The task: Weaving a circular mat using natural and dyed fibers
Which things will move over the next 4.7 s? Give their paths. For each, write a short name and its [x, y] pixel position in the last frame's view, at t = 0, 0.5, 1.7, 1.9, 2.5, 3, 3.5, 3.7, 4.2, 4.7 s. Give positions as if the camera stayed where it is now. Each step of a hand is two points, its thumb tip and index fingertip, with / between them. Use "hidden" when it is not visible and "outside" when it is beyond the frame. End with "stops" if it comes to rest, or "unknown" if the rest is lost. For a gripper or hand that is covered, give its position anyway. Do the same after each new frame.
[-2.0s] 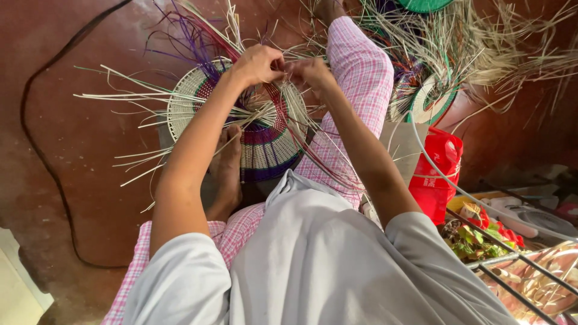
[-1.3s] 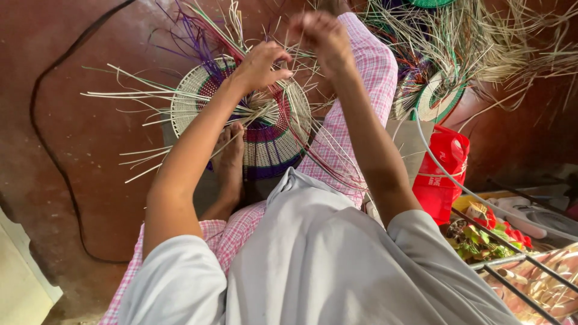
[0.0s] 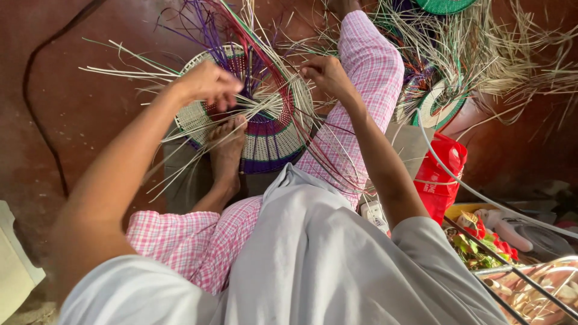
bunch of red and natural fibers: [275, 77] [270, 52] [271, 51] [271, 49] [265, 48] stops
left hand: [239, 95]/[234, 102] [258, 12]/[261, 19] [276, 89]/[276, 88] [280, 91]/[278, 91] [282, 91]/[279, 93] [284, 89]/[276, 90] [285, 86]/[279, 89] [285, 88]/[278, 86] [285, 79]/[277, 88] [287, 78]/[283, 88]
right hand: [303, 72]/[301, 74] [296, 69]/[300, 77] [276, 90]/[284, 85] [284, 89]/[291, 83] [284, 79]/[287, 74] [284, 77]/[288, 73] [286, 77]/[288, 73] [276, 70]/[281, 64] [279, 74]/[281, 69] [277, 66]/[279, 62]

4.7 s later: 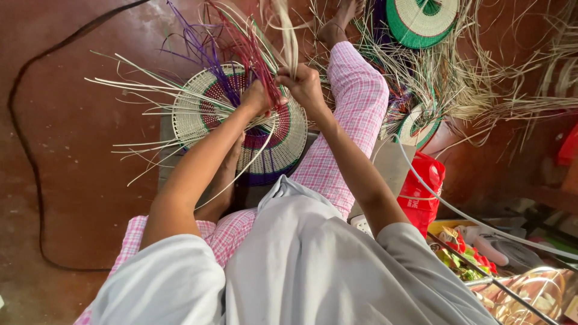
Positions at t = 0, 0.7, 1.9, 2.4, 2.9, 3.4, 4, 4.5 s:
bunch of red and natural fibers: [265, 68] [271, 62] [273, 63] [273, 61] [276, 60] [275, 62] stops
left hand: [284, 95]/[281, 105] [281, 99]/[281, 89] [286, 97]/[279, 95] [285, 98]/[277, 92] [282, 95]/[276, 93] [288, 93]/[281, 88] [283, 94]/[281, 91] [282, 95]/[281, 98]
right hand: [276, 84]/[278, 80] [283, 81]/[286, 74] [291, 89]/[293, 89] [296, 95]/[298, 91] [293, 100]/[297, 99] [294, 96]/[298, 96] [291, 90]/[287, 80] [293, 84]/[294, 84]

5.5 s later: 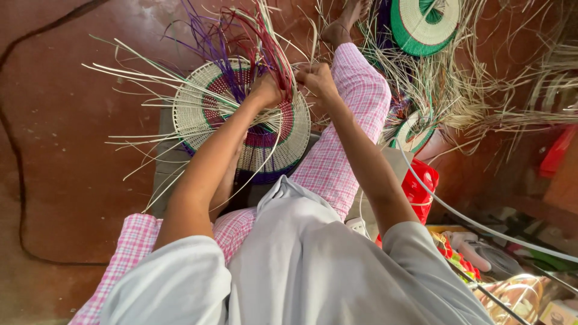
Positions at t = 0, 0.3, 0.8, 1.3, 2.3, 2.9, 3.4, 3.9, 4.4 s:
left hand: [290, 89]/[286, 90] [284, 88]/[283, 93] [285, 88]/[287, 92] [278, 84]/[275, 83] [286, 86]/[285, 88] [290, 87]/[285, 90] [285, 89]/[284, 90] [286, 90]/[283, 90] [289, 89]/[285, 95]
right hand: [294, 76]/[295, 82] [292, 59]/[296, 71] [303, 79]/[301, 79] [305, 80]/[302, 82] [294, 62]/[292, 65] [298, 87]/[299, 85] [305, 82]/[305, 81] [325, 85]/[323, 89] [303, 78]/[303, 81]

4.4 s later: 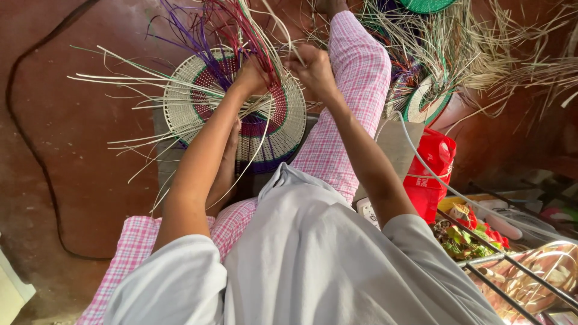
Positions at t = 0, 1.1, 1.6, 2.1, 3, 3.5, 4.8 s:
right hand: [288, 61]/[288, 64] [299, 87]/[297, 86] [311, 73]/[320, 62] [297, 98]/[297, 97] [302, 90]/[299, 91] [296, 91]/[303, 90] [301, 95]/[301, 97]

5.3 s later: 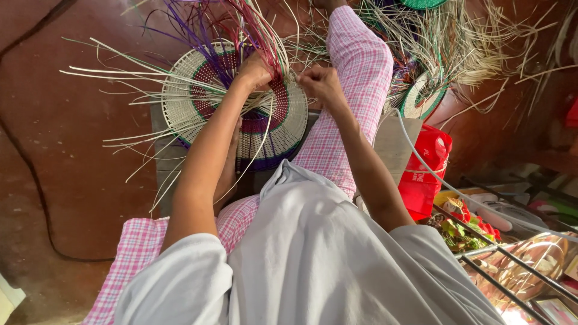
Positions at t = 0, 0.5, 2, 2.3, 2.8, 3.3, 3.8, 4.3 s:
left hand: [273, 68]/[269, 70] [279, 68]/[270, 72] [267, 68]/[265, 69] [268, 68]/[267, 71] [272, 67]/[263, 62] [266, 65]/[256, 59] [281, 71]/[271, 72] [274, 70]/[273, 70]
right hand: [299, 77]/[299, 82] [295, 87]/[294, 84] [298, 87]/[308, 91] [301, 84]/[299, 92] [294, 78]/[296, 91] [293, 71]/[294, 87] [293, 80]/[295, 84] [290, 63]/[291, 64]

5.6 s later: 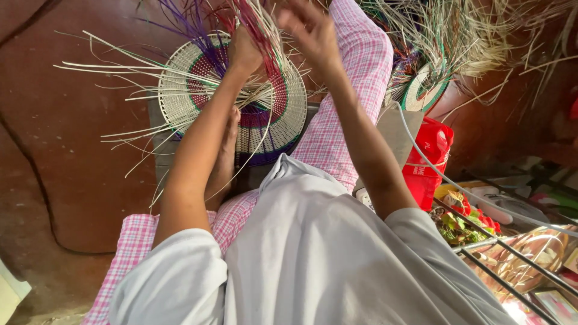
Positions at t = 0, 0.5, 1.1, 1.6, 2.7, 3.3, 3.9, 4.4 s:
bunch of red and natural fibers: [266, 43] [261, 49] [272, 41] [282, 69] [280, 63] [280, 63] [280, 74] [282, 76]
long natural fiber strand: [255, 151] [255, 151] [255, 151] [255, 151] [194, 138] [189, 153] hidden hidden
left hand: [266, 38]/[264, 47] [245, 2]/[238, 15] outside outside [203, 131]/[204, 136] [222, 22]/[225, 25] [273, 38]/[266, 55] [278, 66]/[285, 65]
right hand: [279, 29]/[281, 21] [296, 69]/[294, 69] [288, 38]/[293, 47] [385, 201]/[365, 191] [299, 51]/[291, 44] [300, 53]/[295, 52] [283, 49]/[281, 63] outside

